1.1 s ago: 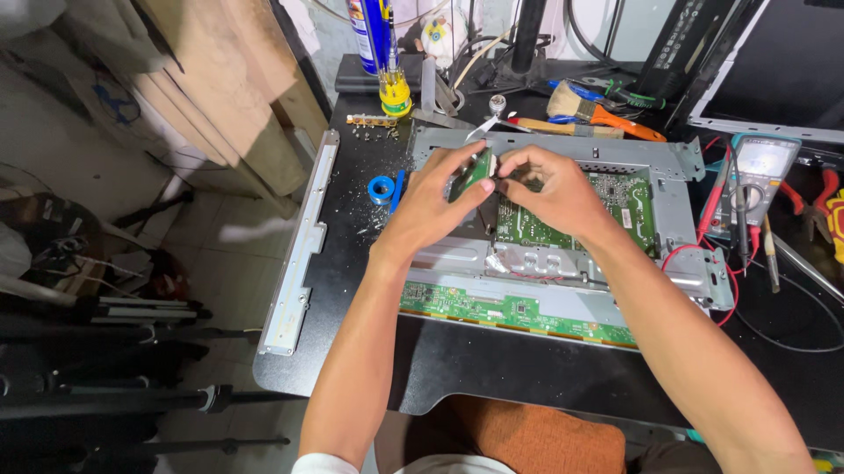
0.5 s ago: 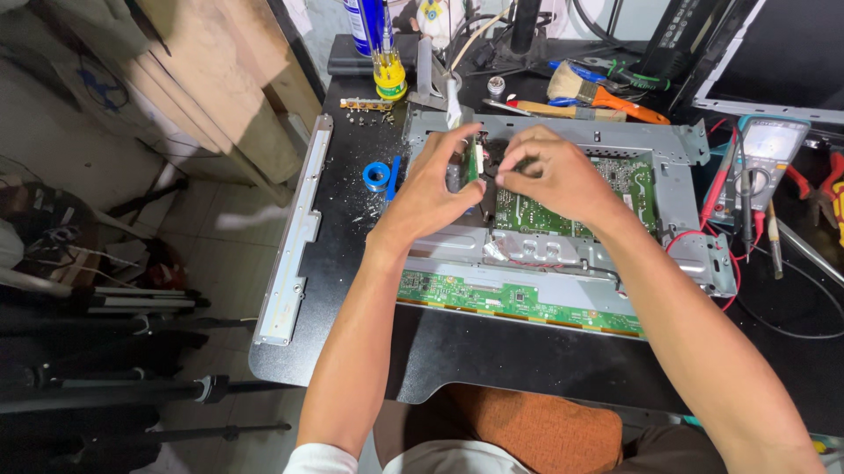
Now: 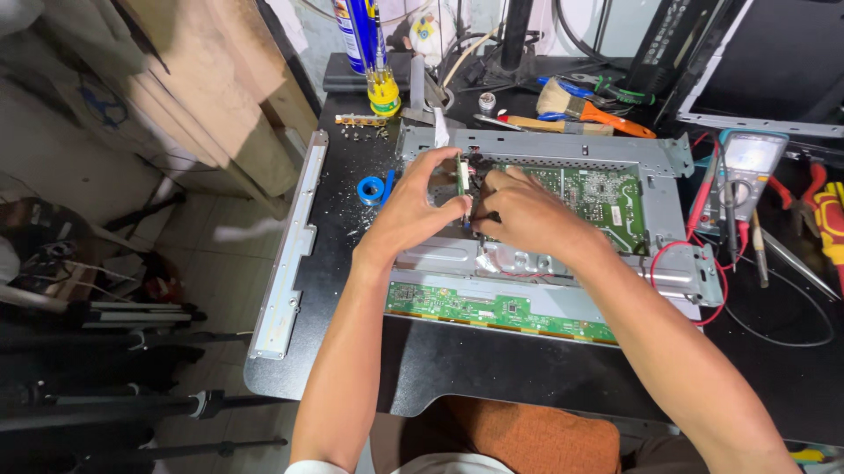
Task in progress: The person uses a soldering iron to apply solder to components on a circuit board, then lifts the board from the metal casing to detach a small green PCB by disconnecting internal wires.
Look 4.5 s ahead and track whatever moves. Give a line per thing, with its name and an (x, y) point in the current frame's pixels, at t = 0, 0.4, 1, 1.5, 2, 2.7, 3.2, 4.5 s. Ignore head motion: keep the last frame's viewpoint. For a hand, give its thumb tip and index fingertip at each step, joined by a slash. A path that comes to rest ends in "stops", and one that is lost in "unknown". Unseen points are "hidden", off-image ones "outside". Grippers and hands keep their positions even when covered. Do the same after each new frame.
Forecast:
small green circuit board with white ribbon cable: (463, 182) (458, 183) (466, 182) (471, 186) (477, 182) (480, 192) stops
left hand: (465, 203)/(456, 150) (459, 205)/(454, 153) (468, 216)/(467, 157) (477, 219)/(477, 156) (480, 217)/(483, 152) (474, 229)/(481, 170) (479, 227)/(485, 171) (483, 228)/(487, 169)
right hand: (478, 233)/(479, 224) (481, 217)/(485, 213) (491, 200)/(487, 202) (497, 208)/(488, 200) (496, 212)/(485, 201) (495, 205)/(490, 201) (493, 209)/(492, 201) (494, 202)/(491, 200)

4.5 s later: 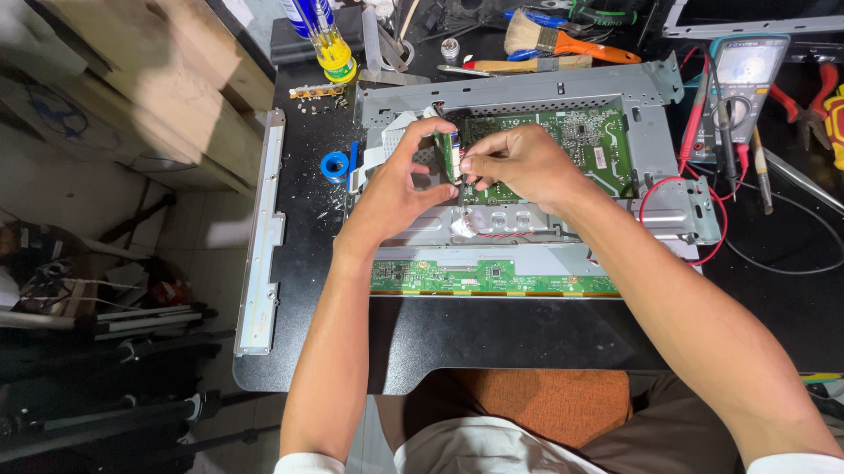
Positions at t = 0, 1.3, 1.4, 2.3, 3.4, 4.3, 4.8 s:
small green circuit board with white ribbon cable: (447, 157) (449, 153) (450, 153) (444, 151) (439, 157) (426, 175) (423, 181)
left hand: (456, 195)/(450, 130) (456, 194)/(452, 123) (455, 193)/(452, 123) (444, 194)/(454, 121) (411, 174)/(403, 116) (422, 214)/(407, 126) (424, 210)/(403, 132)
right hand: (466, 165)/(464, 163) (473, 162)/(468, 163) (473, 162)/(467, 163) (472, 160)/(467, 163) (482, 143)/(470, 135) (465, 202)/(451, 146) (462, 203)/(449, 163)

